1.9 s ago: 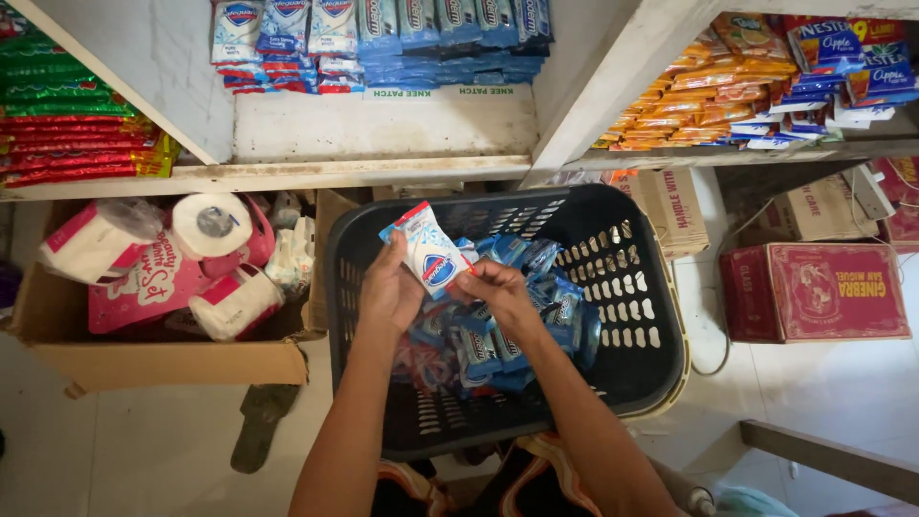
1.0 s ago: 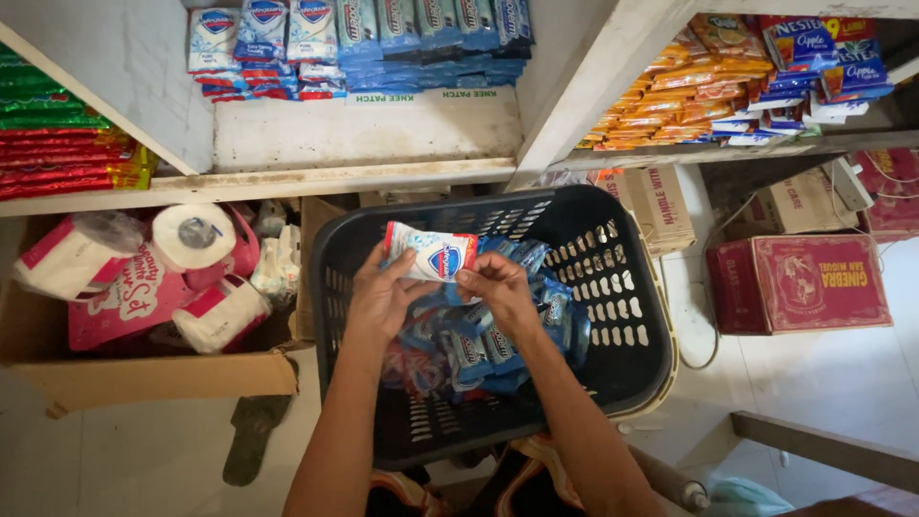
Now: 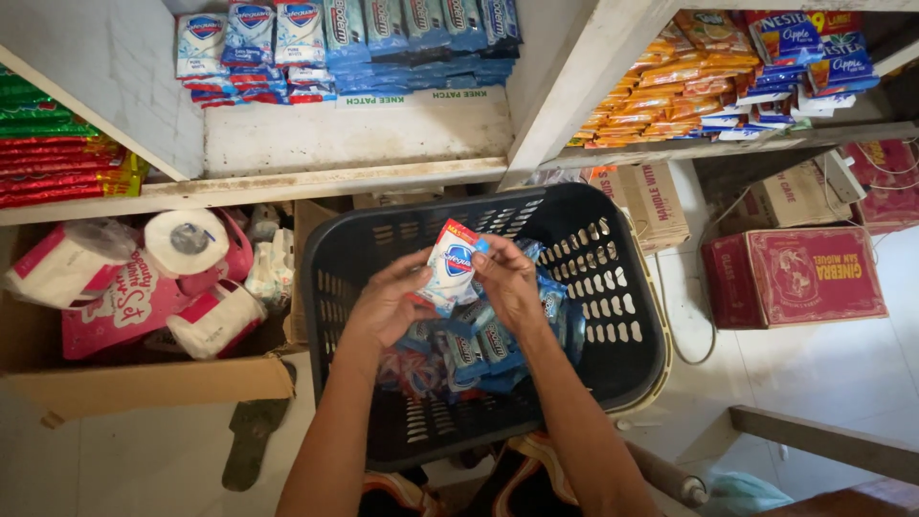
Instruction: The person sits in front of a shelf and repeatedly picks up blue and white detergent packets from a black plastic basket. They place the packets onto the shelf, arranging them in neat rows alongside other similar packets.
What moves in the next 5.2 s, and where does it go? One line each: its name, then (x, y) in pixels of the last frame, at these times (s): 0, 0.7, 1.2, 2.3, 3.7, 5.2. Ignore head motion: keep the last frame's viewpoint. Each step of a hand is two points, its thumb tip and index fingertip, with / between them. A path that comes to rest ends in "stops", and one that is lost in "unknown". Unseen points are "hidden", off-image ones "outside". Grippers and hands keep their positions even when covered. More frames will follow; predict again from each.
white Safeguard soap packet: (452, 266) (444, 264) (442, 265) (440, 266) (437, 255) (409, 318)
left hand: (427, 270)/(437, 254) (423, 267)/(432, 253) (417, 261)/(424, 262) (415, 262)/(419, 260) (398, 257)/(403, 242) (394, 341)/(387, 314)
right hand: (479, 257)/(478, 241) (463, 267)/(459, 254) (461, 268)/(465, 265) (461, 267)/(462, 264) (487, 251)/(482, 251) (424, 279)/(424, 274)

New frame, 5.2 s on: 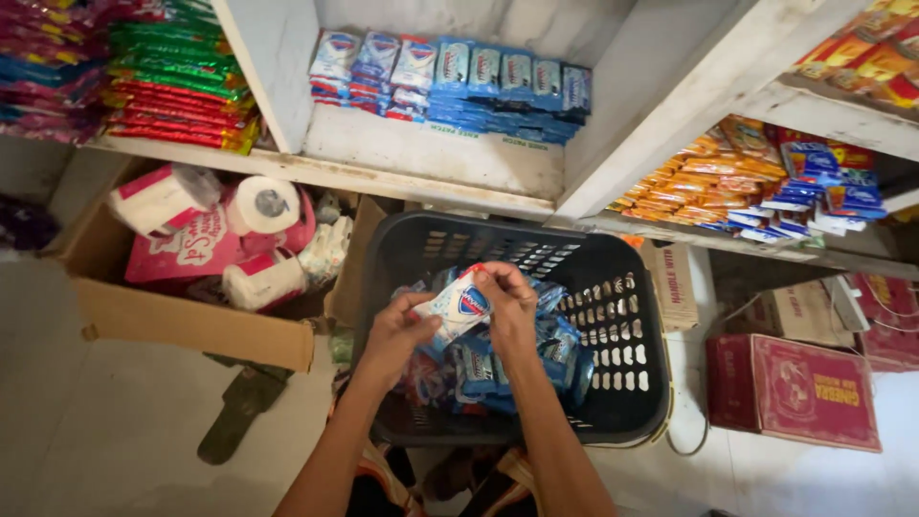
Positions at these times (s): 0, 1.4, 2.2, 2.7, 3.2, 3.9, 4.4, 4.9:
white Safeguard soap packet: (458, 306) (449, 284) (439, 289) (442, 285) (439, 293) (437, 275) (434, 271) (424, 260)
left hand: (440, 322)/(438, 300) (431, 311)/(426, 279) (429, 304)/(426, 279) (420, 290)/(424, 278) (420, 289)/(422, 291) (412, 286)/(423, 266) (413, 291)/(418, 259) (413, 288)/(415, 256)
right hand: (481, 275)/(481, 271) (472, 296)/(470, 269) (460, 269)/(456, 260) (460, 265)/(458, 264) (443, 283)/(450, 281) (454, 274)/(460, 254) (459, 281)/(456, 287) (441, 289)/(447, 283)

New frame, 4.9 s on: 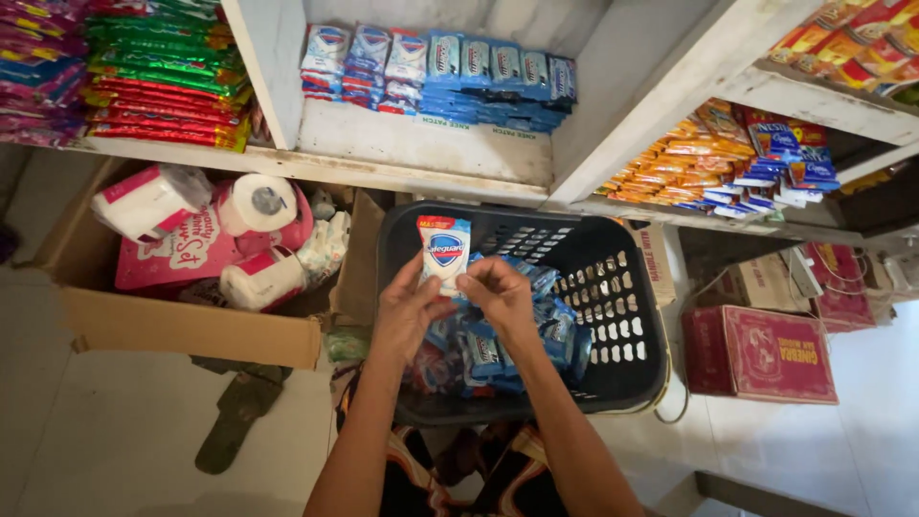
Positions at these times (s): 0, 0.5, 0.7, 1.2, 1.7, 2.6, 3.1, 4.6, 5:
white Safeguard soap packet: (444, 253) (465, 279) (469, 276) (451, 247) (329, 104) (318, 56) (322, 61) hidden hidden
left hand: (437, 281)/(432, 249) (442, 288)/(439, 269) (430, 274)/(444, 265) (427, 268)/(426, 248) (326, 126)/(314, 115) (315, 68)/(297, 70) (317, 75)/(308, 87) (409, 260)/(409, 252) (428, 264)/(435, 261)
right hand: (463, 280)/(467, 273) (476, 250)/(474, 244) (484, 244)/(481, 241) (467, 226)/(467, 203) (411, 182)/(412, 171) (407, 201)/(408, 192) (406, 208)/(408, 197) (527, 263)/(525, 262) (553, 292)/(551, 294)

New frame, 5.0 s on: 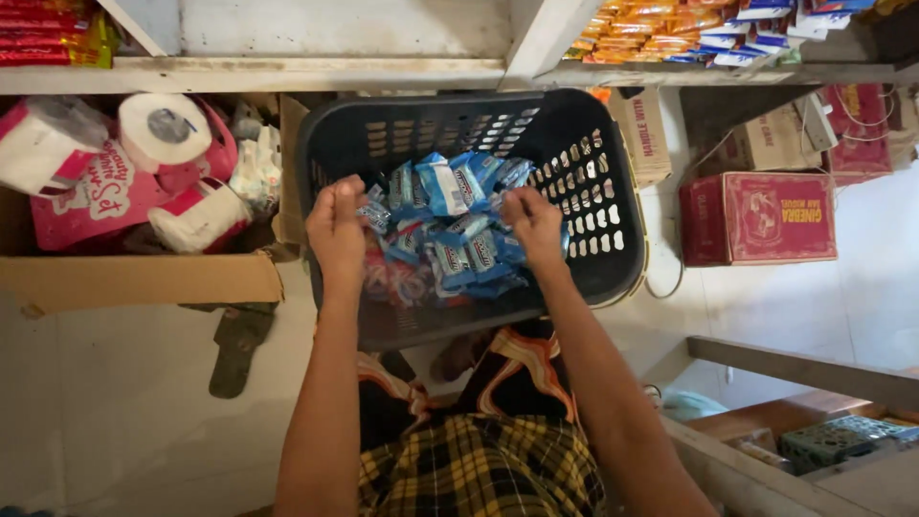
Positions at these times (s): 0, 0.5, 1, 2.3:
left hand: (344, 187)/(356, 181) (348, 190)/(334, 166) (341, 183)/(340, 166) (359, 200)/(359, 184)
right hand: (508, 197)/(507, 200) (494, 217)/(489, 195) (424, 254)/(406, 236) (395, 307)/(379, 291)

